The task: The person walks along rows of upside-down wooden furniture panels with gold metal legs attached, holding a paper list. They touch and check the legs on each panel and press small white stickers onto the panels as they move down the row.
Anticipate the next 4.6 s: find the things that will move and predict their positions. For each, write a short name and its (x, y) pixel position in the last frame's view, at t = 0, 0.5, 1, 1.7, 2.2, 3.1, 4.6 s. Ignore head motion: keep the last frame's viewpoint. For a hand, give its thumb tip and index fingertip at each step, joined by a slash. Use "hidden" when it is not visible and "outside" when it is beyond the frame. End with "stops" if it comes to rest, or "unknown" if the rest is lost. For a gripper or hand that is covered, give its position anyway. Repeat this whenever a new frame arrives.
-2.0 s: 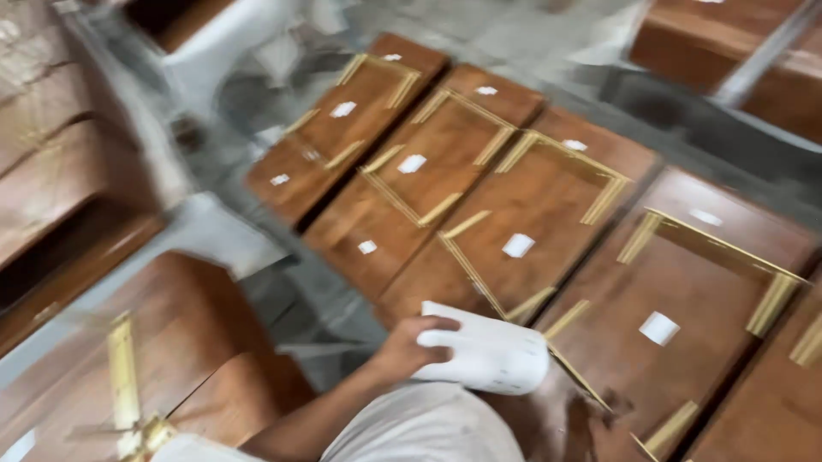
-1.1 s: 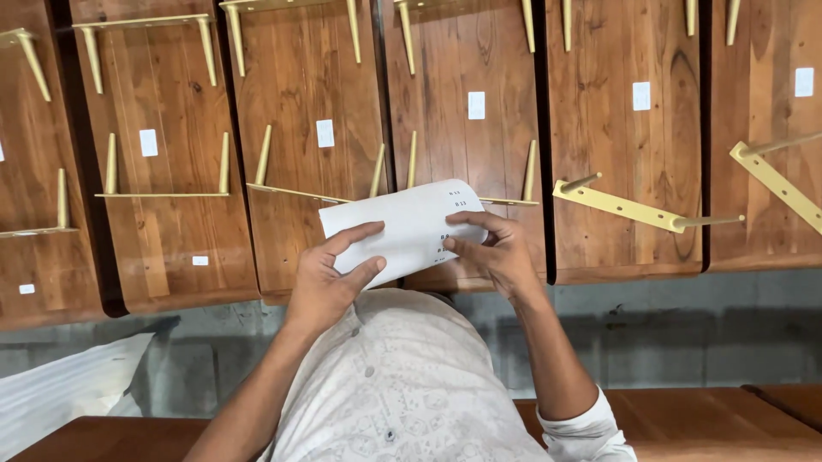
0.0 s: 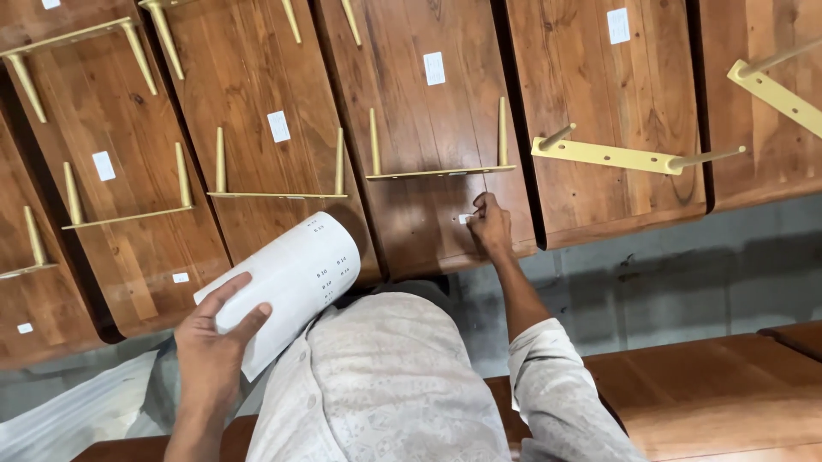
white sticker sheet: (283, 290) (290, 269) (294, 277) (285, 288) (296, 280) (306, 271) (580, 227)
gold metal leg bracket: (606, 157) (606, 157) (606, 157) (606, 157) (606, 157) (606, 157) (602, 139)
left hand: (270, 308)/(252, 277) (271, 294)/(253, 263) (270, 301)/(254, 275) (270, 317)/(251, 284) (278, 316)/(260, 284) (289, 297)/(271, 260) (583, 254)/(534, 233)
right hand: (469, 217)/(478, 204) (470, 216)/(478, 213) (467, 218)/(469, 221) (469, 221)/(469, 225) (469, 222)/(470, 227) (458, 246)/(462, 248) (658, 91)/(661, 97)

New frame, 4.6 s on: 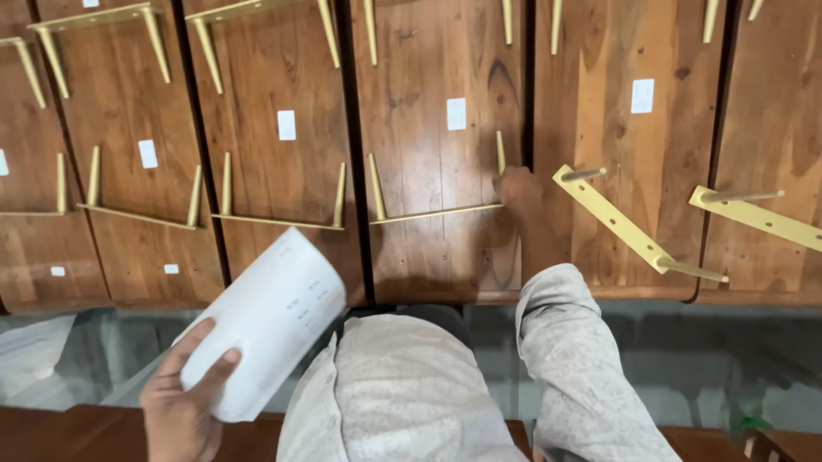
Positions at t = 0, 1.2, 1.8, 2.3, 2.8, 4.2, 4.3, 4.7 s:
white sticker sheet: (263, 325) (308, 303) (261, 309) (271, 308) (271, 307) (297, 318) (299, 318) (304, 319)
left hand: (233, 355)/(213, 326) (285, 332)/(284, 293) (240, 322)/(223, 290) (246, 336)/(227, 305) (244, 338)/(220, 311) (279, 349)/(263, 322) (280, 351)/(263, 323) (287, 350)/(270, 321)
right hand: (497, 177)/(507, 181) (355, 312)/(359, 301) (475, 232)/(485, 219) (471, 219)/(482, 215) (471, 215)/(484, 210) (462, 211)/(475, 208) (457, 211)/(475, 208) (467, 218)/(476, 206)

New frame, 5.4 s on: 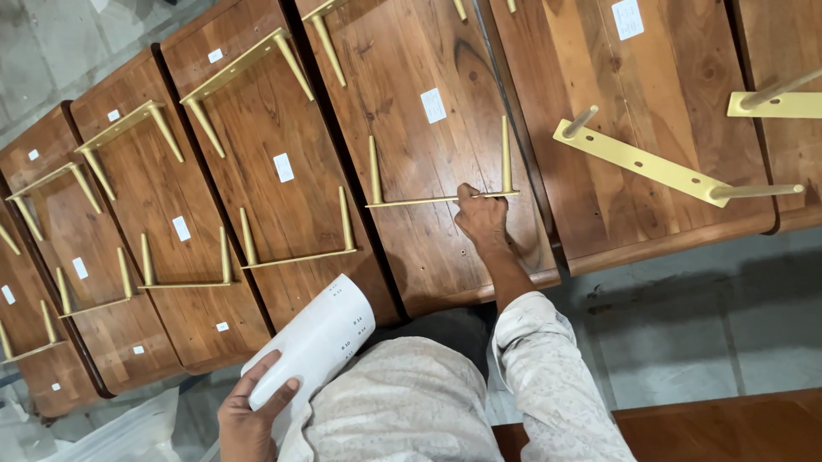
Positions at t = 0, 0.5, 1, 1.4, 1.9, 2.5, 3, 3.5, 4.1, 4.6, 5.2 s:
white sticker sheet: (310, 349) (312, 341) (345, 330) (347, 333) (343, 339) (334, 334) (272, 377) (268, 369) (254, 371) (244, 354) (240, 348)
left hand: (297, 383)/(278, 357) (299, 381)/(284, 349) (316, 359)/(316, 326) (317, 360)/(318, 330) (319, 360)/(317, 327) (312, 355)/(303, 324) (245, 394)/(232, 371) (243, 388)/(232, 364) (223, 391)/(216, 369) (215, 378)/(211, 356) (207, 366)/(210, 344)
right hand: (460, 204)/(471, 194) (463, 216)/(472, 180) (390, 332)/(381, 304) (394, 333)/(390, 315) (395, 334)/(388, 312) (421, 310)/(420, 297) (475, 253)/(476, 247) (475, 249)/(477, 243) (479, 256)/(483, 259) stops

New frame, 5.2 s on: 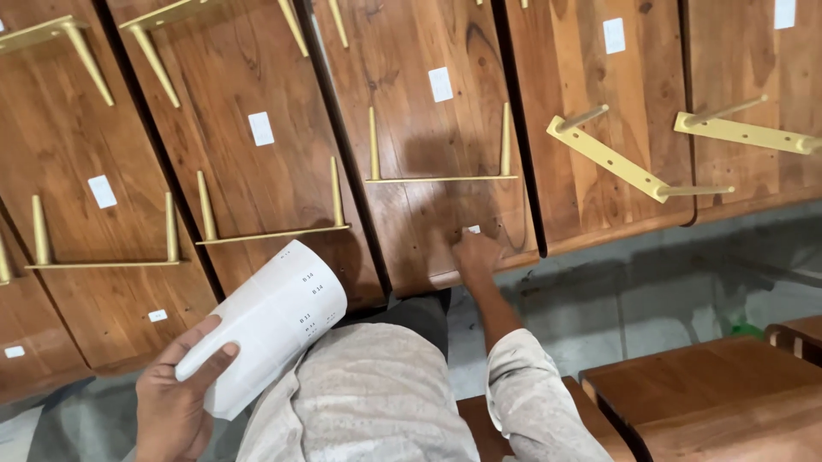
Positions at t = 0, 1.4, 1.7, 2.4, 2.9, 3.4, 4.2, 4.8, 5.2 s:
white sticker sheet: (263, 329) (317, 309) (456, 239) (602, 264) (633, 256) (680, 216) (673, 233) (685, 221) (701, 208)
gold metal leg bracket: (745, 133) (745, 133) (594, 145) (584, 146) (598, 129) stops
left hand: (230, 350)/(222, 325) (291, 338)/(275, 308) (440, 276)/(414, 250) (605, 287)/(559, 271) (641, 283)/(594, 262) (688, 240)/(645, 202) (681, 264)/(687, 219) (701, 265)/(695, 218) (706, 267)/(690, 219)
right hand: (468, 239)/(472, 243) (565, 237)/(573, 237) (649, 184)/(662, 180) (645, 116)/(647, 117) (653, 94)/(653, 88) (716, 220)/(689, 188) (701, 229)/(689, 204) (712, 226)/(696, 203) (739, 222)/(718, 198)

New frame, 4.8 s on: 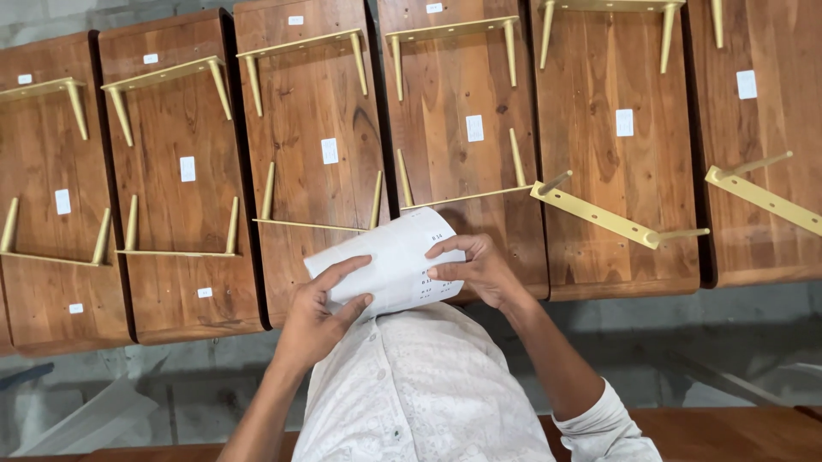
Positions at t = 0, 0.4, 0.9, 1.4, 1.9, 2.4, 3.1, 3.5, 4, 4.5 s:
white sticker sheet: (388, 266) (400, 257) (409, 276) (419, 279) (410, 271) (341, 307) (321, 321) (322, 322) (325, 323) (342, 317)
left hand: (371, 300)/(368, 260) (381, 303)/(372, 261) (387, 315)/(376, 268) (390, 309)/(383, 266) (380, 299)/(372, 260) (314, 320)/(300, 298) (300, 325)/(278, 309) (301, 327)/(281, 310) (303, 331)/(286, 313) (322, 324)/(303, 307)
right hand: (433, 277)/(428, 257) (446, 275)/(438, 253) (449, 289)/(441, 269) (458, 288)/(454, 274) (456, 278)/(457, 270) (498, 213)/(504, 206) (486, 201)/(496, 199) (486, 200)/(496, 197) (483, 191)/(492, 186) (493, 196)/(493, 188)

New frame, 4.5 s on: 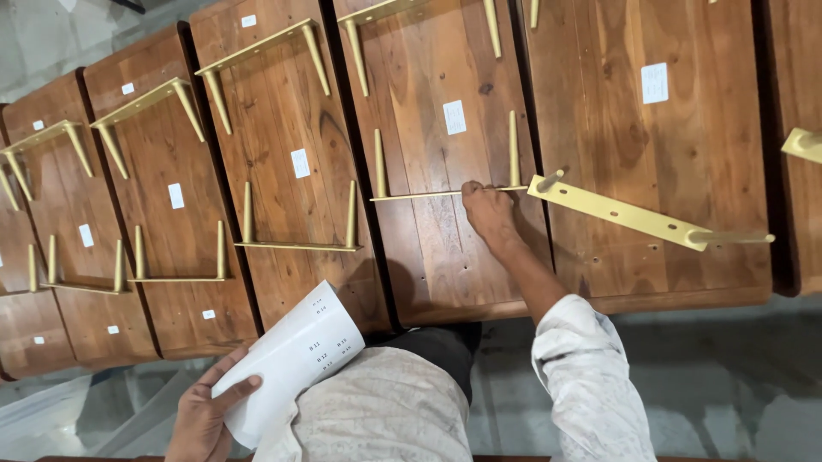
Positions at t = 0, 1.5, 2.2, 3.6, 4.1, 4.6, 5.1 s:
white sticker sheet: (288, 363) (297, 360) (303, 358) (320, 337) (274, 363) stops
left hand: (255, 379)/(247, 354) (268, 385)/(261, 360) (275, 383)/(269, 355) (292, 369)/(288, 331) (251, 384)/(245, 351) stops
right hand: (477, 197)/(478, 187) (453, 197)/(472, 189) (478, 209)/(461, 187) (376, 344)/(375, 334) (489, 273)/(490, 268) (479, 267)/(483, 262) (476, 265)/(501, 254)

